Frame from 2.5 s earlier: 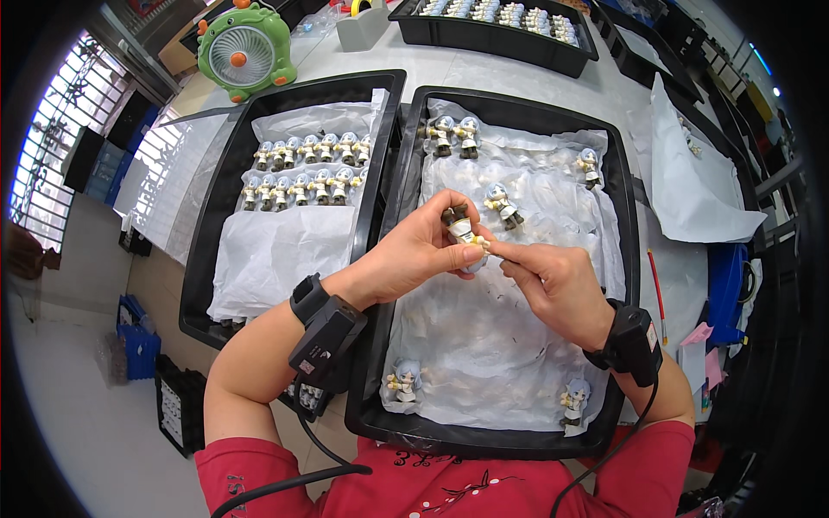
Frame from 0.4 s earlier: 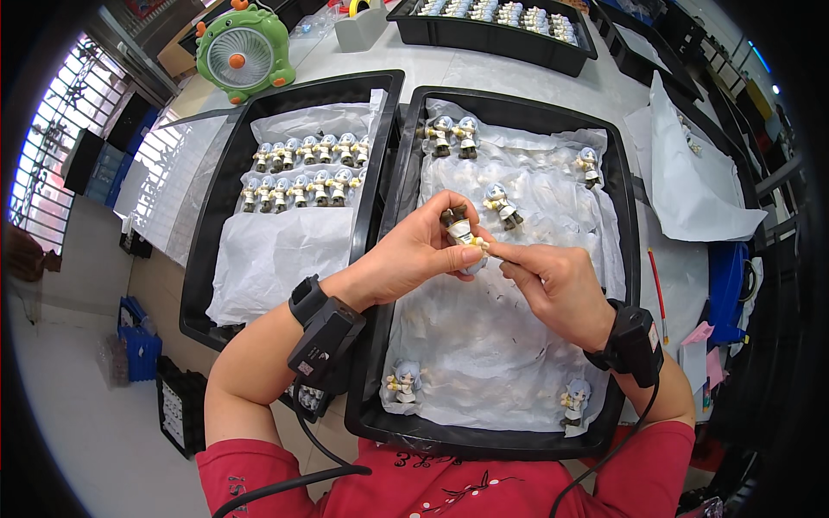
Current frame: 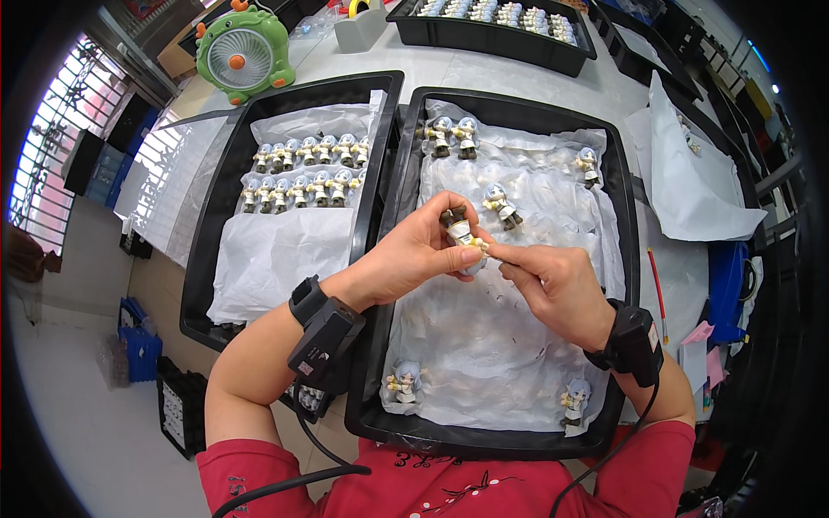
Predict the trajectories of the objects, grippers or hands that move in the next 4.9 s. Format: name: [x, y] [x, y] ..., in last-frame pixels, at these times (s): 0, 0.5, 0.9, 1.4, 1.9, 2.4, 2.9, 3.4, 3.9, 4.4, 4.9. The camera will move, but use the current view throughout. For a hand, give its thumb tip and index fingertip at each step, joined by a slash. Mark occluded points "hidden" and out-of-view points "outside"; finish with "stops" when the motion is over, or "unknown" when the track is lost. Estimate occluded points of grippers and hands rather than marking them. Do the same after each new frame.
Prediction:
slim black craft knife: [505, 262] [507, 257] [508, 259] [518, 272] [525, 239] [507, 256] [511, 255] [505, 257] [501, 263] stops
left hand: [484, 254]/[478, 222] [477, 238]/[472, 212] [481, 241]/[476, 216] [483, 244]/[478, 217] [483, 248]/[477, 215] [487, 251]/[479, 214] [480, 235]/[482, 205] [480, 222]/[489, 203] [476, 222]/[493, 208] [477, 223]/[494, 211] unknown
right hand: [514, 271]/[495, 246] [515, 269]/[495, 240] [512, 268]/[502, 249] [513, 274]/[513, 260] [526, 252]/[515, 218] [514, 269]/[502, 242] [513, 267]/[499, 240] [512, 268]/[496, 237] [521, 271]/[493, 237] [518, 271]/[496, 245] [515, 272]/[496, 245]

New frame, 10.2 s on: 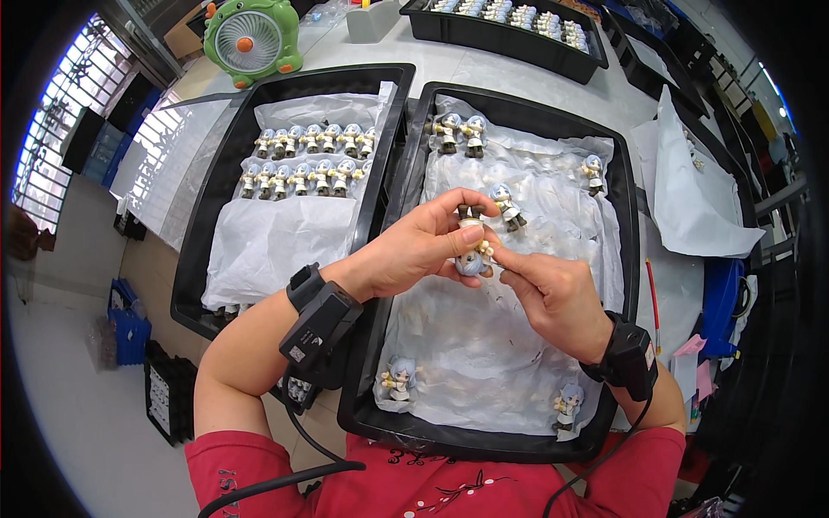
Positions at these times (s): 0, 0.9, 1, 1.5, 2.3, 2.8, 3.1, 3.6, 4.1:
slim black craft knife: [501, 267] [502, 267] [502, 266] [501, 265] [500, 280] [513, 283] [525, 262] [508, 259] [502, 263]
right hand: [509, 277]/[496, 245] [509, 277]/[495, 247] [510, 276]/[496, 246] [510, 275]/[496, 243] [512, 283]/[501, 270] [509, 288]/[505, 276] [520, 277]/[511, 258] [513, 272]/[504, 238] [508, 275]/[500, 246]

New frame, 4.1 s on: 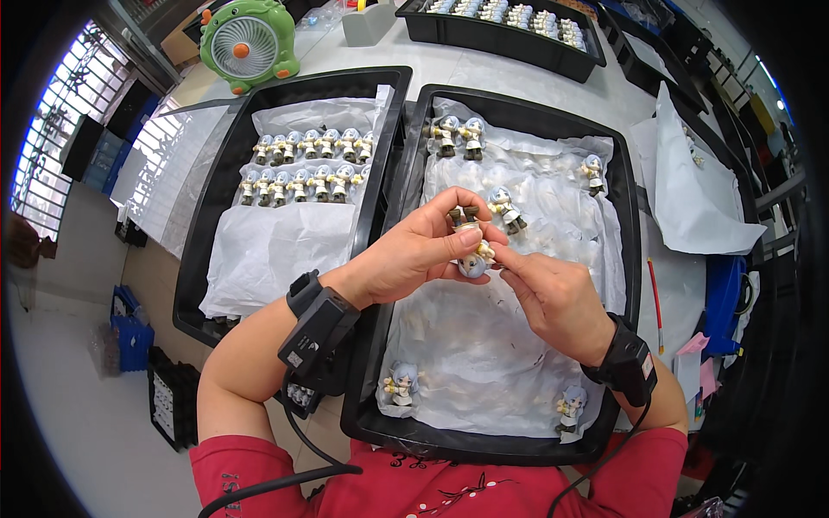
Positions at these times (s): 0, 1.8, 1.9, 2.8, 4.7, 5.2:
red-handled paintbrush: [657, 302] [657, 302] [657, 302] [657, 302] [630, 233] [597, 224]

